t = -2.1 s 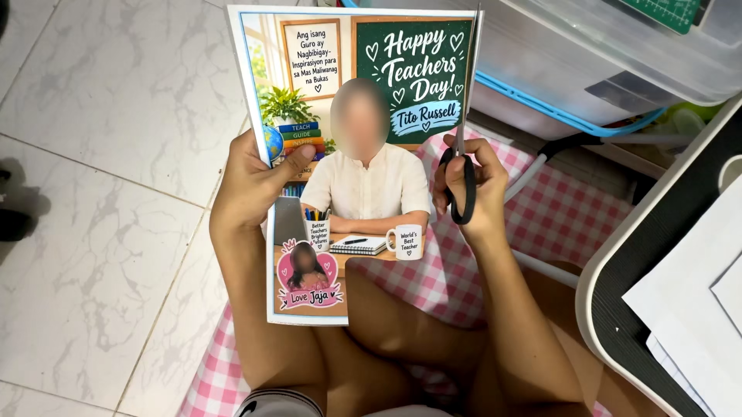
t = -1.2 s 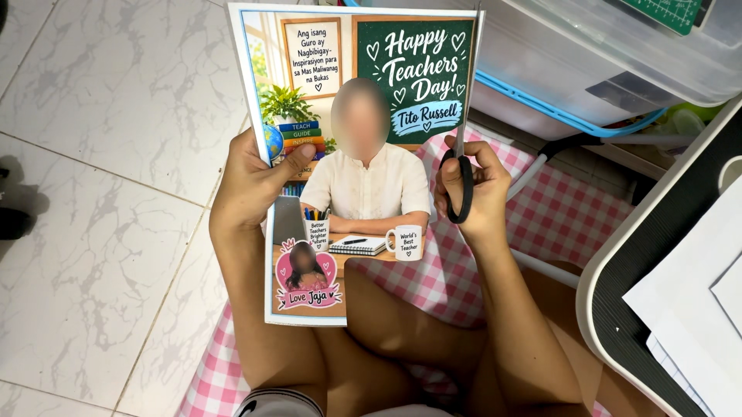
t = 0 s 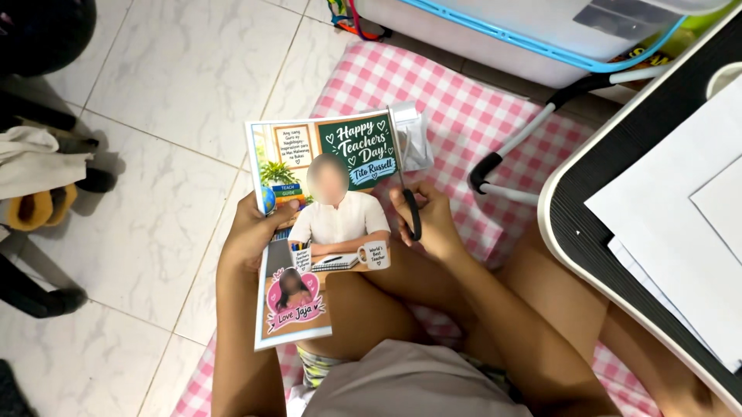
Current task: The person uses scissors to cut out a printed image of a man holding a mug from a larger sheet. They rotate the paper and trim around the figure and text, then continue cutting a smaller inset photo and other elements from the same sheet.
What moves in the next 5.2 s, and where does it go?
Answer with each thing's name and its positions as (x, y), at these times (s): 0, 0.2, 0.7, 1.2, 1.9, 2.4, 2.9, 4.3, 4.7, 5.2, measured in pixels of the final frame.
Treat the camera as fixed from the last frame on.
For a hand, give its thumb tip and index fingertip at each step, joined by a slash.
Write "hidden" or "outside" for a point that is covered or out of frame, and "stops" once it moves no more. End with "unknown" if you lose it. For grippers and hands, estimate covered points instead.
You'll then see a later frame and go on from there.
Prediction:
printed Teachers' Day sheet: (323, 220) (326, 224) (335, 230) (320, 133) (300, 104) (314, 103) (315, 106) (322, 106) (324, 105) (338, 104)
black-handled scissors: (405, 185) (407, 188) (449, 128) (455, 109) (449, 208) (459, 212) stops
left hand: (296, 205)/(294, 193) (298, 208)/(297, 198) (296, 212)/(298, 198) (361, 169)/(350, 146) (346, 142)/(324, 112) (368, 139)/(354, 109) (371, 140)/(355, 110) stops
right hand: (394, 193)/(398, 202) (397, 194)/(401, 204) (426, 144)/(428, 131) (420, 128)/(433, 103) (453, 231)/(436, 207) (467, 229)/(441, 210) (464, 229)/(441, 207) (469, 228)/(441, 207) (468, 232)/(442, 209) (460, 231)/(441, 210)

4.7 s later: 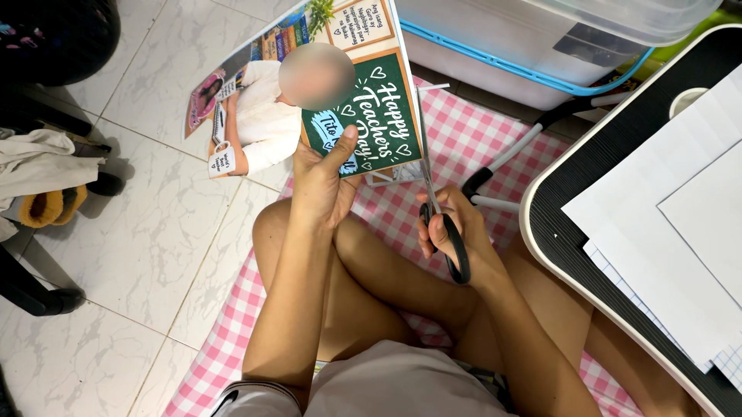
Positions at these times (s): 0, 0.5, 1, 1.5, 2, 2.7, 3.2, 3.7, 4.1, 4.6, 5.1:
printed Teachers' Day sheet: (310, 90) (322, 91) (320, 91) (316, 92) (317, 93) (328, 103) (334, 116) (333, 117) (332, 117) (333, 115) (327, 117)
left hand: (351, 128)/(342, 103) (350, 127)/(341, 103) (348, 127)/(339, 103) (346, 127)/(337, 102) (348, 127)/(336, 103) (360, 138)/(351, 114) (369, 149)/(360, 125) (366, 149)/(357, 127) (366, 149)/(358, 127) (364, 149)/(358, 126) (351, 135)/(344, 117)
right hand: (435, 218)/(420, 203) (430, 219)/(419, 204) (423, 219)/(424, 210) (423, 220)/(428, 212) (421, 220)/(423, 209) (434, 212)/(423, 202) (432, 202)/(425, 198) (426, 203)/(426, 200) (424, 204)/(425, 198) (424, 204)/(429, 199) (418, 210)/(425, 199)

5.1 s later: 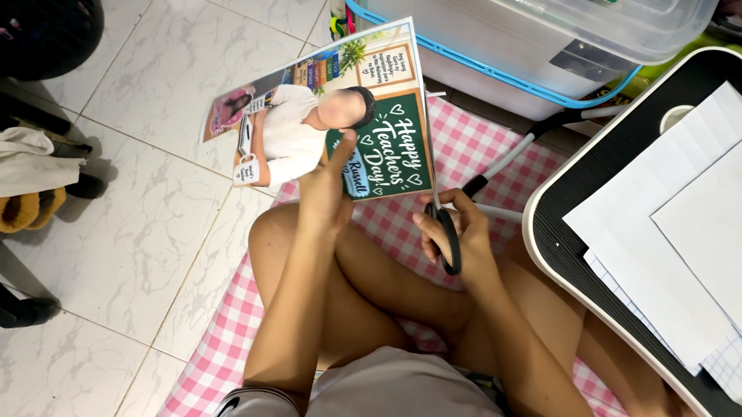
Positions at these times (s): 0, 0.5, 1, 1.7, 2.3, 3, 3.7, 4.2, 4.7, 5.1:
printed Teachers' Day sheet: (328, 118) (353, 130) (349, 128) (351, 126) (351, 125) (364, 136) (337, 97) (314, 84) stops
black-handled scissors: (438, 203) (453, 213) (455, 214) (456, 214) (457, 211) (464, 195) (418, 146) (416, 150) stops
left hand: (352, 137)/(345, 119) (373, 160)/(366, 139) (374, 160)/(367, 137) (376, 160)/(369, 140) (378, 160)/(370, 139) (382, 166)/(374, 142) (341, 124)/(334, 107) (335, 122)/(325, 107) (337, 122)/(326, 110) (339, 122)/(331, 111)
right hand: (417, 213)/(423, 203) (428, 201)/(435, 195) (431, 201)/(440, 201) (431, 201)/(440, 201) (431, 197)/(441, 204) (436, 181)/(445, 175) (403, 150)/(415, 136) (400, 158)/(407, 155) stops

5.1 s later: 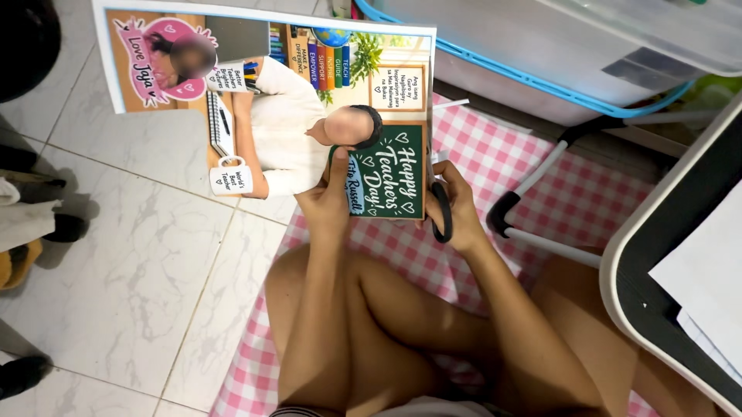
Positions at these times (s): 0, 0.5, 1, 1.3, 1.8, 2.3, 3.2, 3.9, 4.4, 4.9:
printed Teachers' Day sheet: (298, 109) (296, 111) (300, 110) (301, 109) (315, 107) (334, 118) (348, 125) stops
black-handled scissors: (432, 177) (431, 178) (433, 178) (434, 177) (440, 198) (439, 220) stops
right hand: (419, 189)/(423, 182) (417, 188)/(421, 183) (418, 187)/(420, 183) (417, 186)/(422, 183) (427, 217)/(431, 201) (429, 242)/(435, 228) (438, 243)/(437, 232) (440, 243)/(436, 230) stops

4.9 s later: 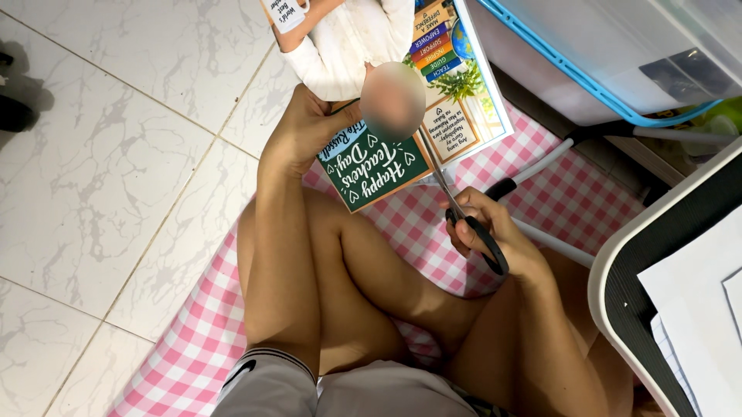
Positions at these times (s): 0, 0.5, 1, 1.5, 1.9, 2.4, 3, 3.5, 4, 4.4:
printed Teachers' Day sheet: (388, 79) (387, 65) outside (606, 4) (642, 17) (685, 31) (700, 11) (703, 12) (708, 7) (727, 18)
black-handled scissors: (453, 205) (459, 204) (498, 202) (534, 244) (549, 248) (557, 253) (567, 255) (570, 260) (574, 255) (571, 254)
left hand: (368, 107)/(369, 89) (368, 106)/(367, 80) (407, 75)/(408, 27) (511, 42)/outside (538, 72)/(528, 36) (570, 80)/(566, 24) (565, 75)/(566, 19) (577, 64)/(568, 18) (577, 61)/(577, 6) (601, 60)/(594, 10)
right hand: (457, 225)/(446, 210) (462, 224)/(446, 209) (489, 231)/(483, 197) (545, 287)/(499, 226) (568, 293)/(509, 231) (577, 312)/(515, 231) (594, 328)/(519, 232) (600, 324)/(525, 233) (595, 320)/(531, 232) (598, 319)/(528, 223)

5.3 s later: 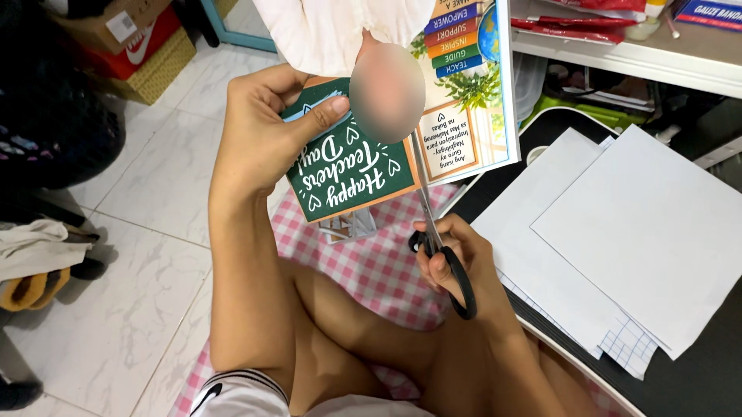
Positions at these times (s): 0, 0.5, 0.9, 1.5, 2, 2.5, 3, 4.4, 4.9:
printed Teachers' Day sheet: (391, 83) (392, 77) (400, 80) (422, 87) (422, 88) (423, 88) (397, 97) (415, 107) (416, 107)
black-handled scissors: (432, 231) (434, 231) (444, 235) (453, 227) (455, 227) (459, 228) (455, 230) (479, 254) (481, 252)
left hand: (345, 103)/(341, 87) (347, 100)/(339, 86) (357, 104)/(352, 86) (377, 117)/(374, 102) (378, 116)/(375, 103) (375, 122)/(375, 103) (364, 139)/(358, 78) (390, 141)/(391, 119) (397, 149)/(395, 126)
right hand: (436, 260)/(416, 232) (431, 256)/(417, 230) (432, 260)/(432, 236) (455, 250)/(432, 217) (451, 249)/(434, 219) (447, 250)/(442, 222) (443, 266)/(447, 227) (455, 260)/(434, 220) (448, 255)/(442, 232)

